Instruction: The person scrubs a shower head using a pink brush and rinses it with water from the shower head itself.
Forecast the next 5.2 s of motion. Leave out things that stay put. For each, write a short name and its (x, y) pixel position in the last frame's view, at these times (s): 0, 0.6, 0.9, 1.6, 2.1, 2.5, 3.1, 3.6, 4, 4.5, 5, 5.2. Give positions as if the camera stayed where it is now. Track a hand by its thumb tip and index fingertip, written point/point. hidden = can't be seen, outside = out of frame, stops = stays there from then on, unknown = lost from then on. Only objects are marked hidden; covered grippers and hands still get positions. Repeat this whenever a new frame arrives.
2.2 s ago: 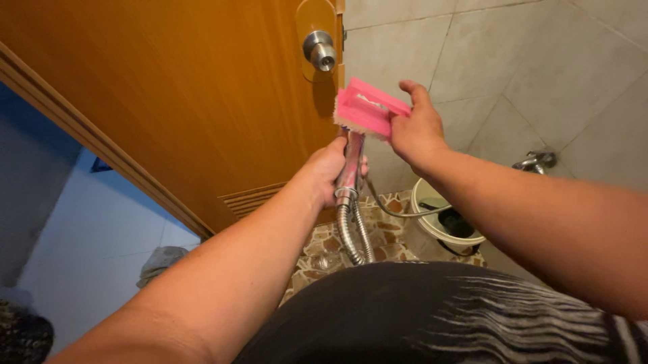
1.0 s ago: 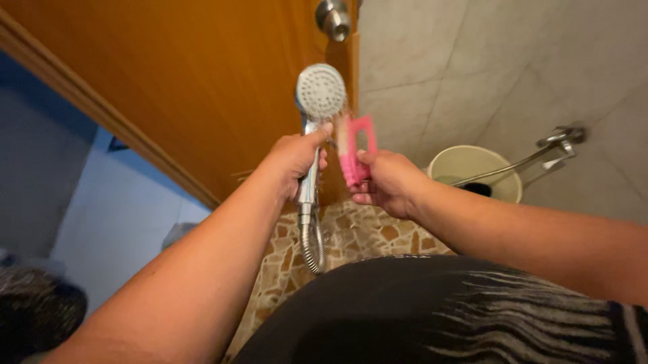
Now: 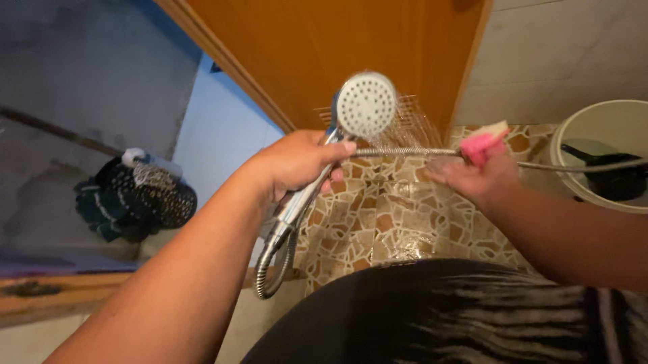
chrome handheld shower head with hose: (342, 131) (405, 132) (509, 113) (509, 116) (505, 91) (518, 113) (581, 84) (575, 96) (611, 98) (606, 77) (616, 80) (620, 82)
pink scrub brush: (484, 144) (468, 138) (475, 174) (556, 140) (549, 149) (598, 102) (623, 135) outside (621, 139) (617, 121) (600, 133) (612, 138)
left hand: (353, 147)/(345, 162) (443, 112)/(436, 126) (508, 133)/(510, 159) (501, 137)/(489, 132) (503, 116)/(488, 117) (514, 139)/(499, 141) (595, 106)/(582, 130) (575, 124)/(562, 128) (599, 124)/(577, 129) (595, 109)/(588, 115) (602, 115)/(591, 114) (608, 118)/(596, 119)
right hand: (487, 138)/(462, 142) (479, 146)/(455, 147) (494, 172)/(457, 172) (542, 145)/(539, 147) (535, 147)/(528, 151) (605, 98)/(571, 92) (633, 147)/(616, 135) outside (601, 149)/(606, 145) (603, 131)/(603, 114) (594, 147)/(586, 143) (601, 153)/(598, 149)

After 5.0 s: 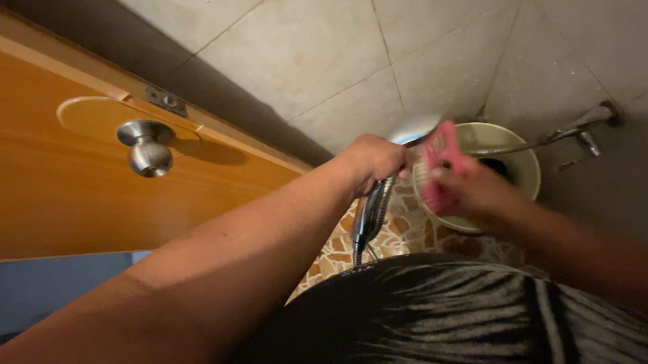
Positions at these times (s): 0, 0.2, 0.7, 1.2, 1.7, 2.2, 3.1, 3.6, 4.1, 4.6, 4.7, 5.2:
pink scrub brush: (441, 165) (467, 156) (452, 158) (447, 157) (462, 158) (468, 166) (475, 168) (470, 163) (437, 162) (447, 160) (478, 165) (472, 165)
left hand: (412, 166)/(400, 170) (415, 169)/(403, 175) (413, 165)/(403, 168) (413, 166)/(404, 169) (420, 162)/(412, 166) (413, 167)/(407, 172) (419, 168)/(414, 172) (420, 171)/(412, 176) (414, 170)/(408, 174) (415, 174)/(407, 176) (419, 174)/(408, 178) (420, 172)/(413, 176)
right hand: (440, 179)/(437, 175) (464, 172)/(463, 167) (449, 166)/(449, 157) (446, 166)/(443, 164) (457, 166)/(452, 164) (455, 170)/(453, 172) (463, 168)/(459, 174) (458, 165)/(454, 175) (446, 171)/(439, 173) (447, 168)/(442, 167) (466, 164)/(467, 171) (463, 166)/(462, 175)

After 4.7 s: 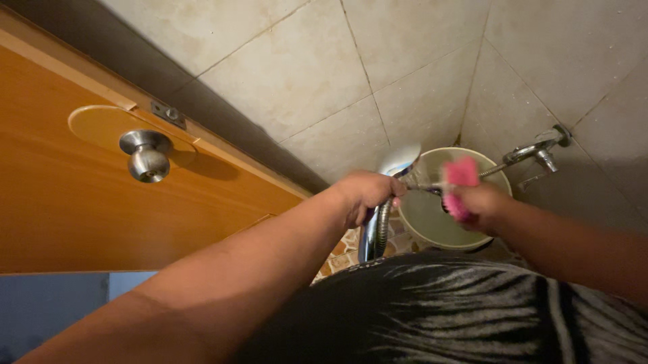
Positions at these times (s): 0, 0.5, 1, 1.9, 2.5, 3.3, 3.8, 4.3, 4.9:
pink scrub brush: (460, 186) (454, 187) (433, 180) (444, 182) (412, 201) (462, 187) (460, 187) (492, 173) (461, 185)
right hand: (448, 185)/(450, 192) (446, 188)/(446, 196) (429, 183)/(423, 191) (440, 192)/(437, 191) (412, 197)/(400, 203) (450, 191)/(451, 196) (448, 191)/(446, 192) (466, 188)/(470, 190) (447, 196)/(448, 198)

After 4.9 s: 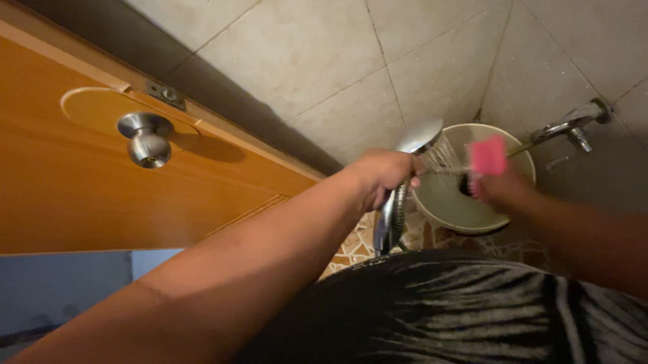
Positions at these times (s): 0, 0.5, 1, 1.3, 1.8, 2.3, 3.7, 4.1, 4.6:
chrome handheld shower head with hose: (413, 145) (412, 146) (405, 135) (417, 141) (408, 134) (400, 126) (396, 132) (408, 145) (409, 148)
pink scrub brush: (486, 163) (476, 154) (442, 166) (501, 159) (487, 158) (446, 153) (457, 175) (481, 147) (503, 147)
left hand: (423, 173)/(414, 176) (423, 174)/(416, 177) (422, 164)/(410, 169) (427, 169)/(415, 173) (420, 163)/(409, 168) (416, 154)/(405, 161) (412, 155)/(403, 164) (416, 169)/(403, 179) (411, 171)/(400, 170)
right hand: (470, 174)/(471, 176) (475, 178)/(475, 164) (444, 187)/(436, 163) (480, 167)/(479, 162) (473, 169)/(472, 162) (441, 169)/(441, 151) (465, 184)/(464, 174) (474, 151)/(469, 155) (471, 148)/(471, 156)

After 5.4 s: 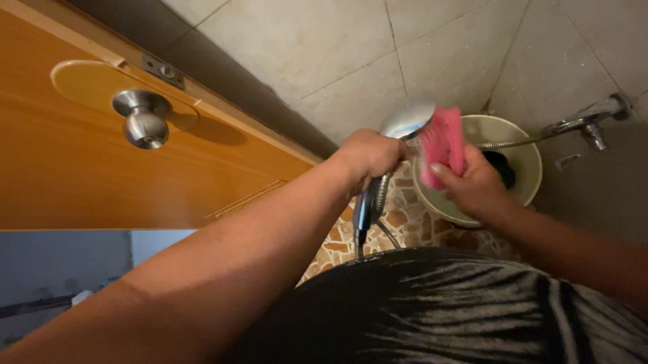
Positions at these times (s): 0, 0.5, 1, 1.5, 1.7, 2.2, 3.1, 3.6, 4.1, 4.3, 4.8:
chrome handheld shower head with hose: (399, 128) (396, 120) (395, 119) (397, 120) (399, 122) (396, 120) (399, 124) (395, 122) (391, 118) (392, 116) (402, 122)
pink scrub brush: (441, 147) (442, 139) (432, 148) (434, 140) (467, 136) (460, 139) (472, 147) (472, 145) (442, 143) (439, 136) (455, 131)
right hand: (440, 165)/(440, 166) (441, 165)/(440, 163) (435, 173)/(428, 158) (439, 160)/(438, 158) (465, 151)/(466, 151) (452, 150)/(452, 156) (457, 151)/(457, 166) (464, 153)/(462, 167) (440, 155)/(438, 166) (439, 149)/(434, 154) (452, 142)/(449, 141)

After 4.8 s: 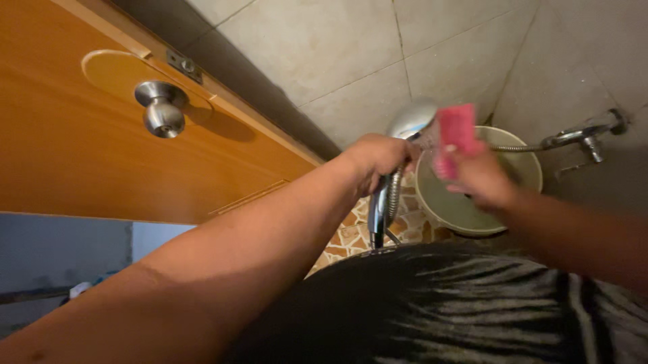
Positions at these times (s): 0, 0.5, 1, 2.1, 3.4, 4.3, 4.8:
chrome handheld shower head with hose: (405, 127) (412, 128) (406, 123) (352, 186) (218, 155) (192, 167) (182, 176)
pink scrub brush: (455, 139) (461, 137) (436, 142) (380, 178) (245, 169) (284, 185) (287, 201)
left hand: (418, 162)/(405, 165) (421, 160)/(416, 165) (424, 149)/(410, 158) (364, 204)/(365, 191) (242, 154)/(262, 157) (173, 160)/(234, 150) (164, 169)/(227, 165)
right hand: (451, 149)/(448, 148) (454, 139)/(449, 144) (443, 143)/(432, 143) (372, 181)/(362, 187) (233, 183)/(256, 175) (274, 198)/(288, 189) (276, 203)/(283, 209)

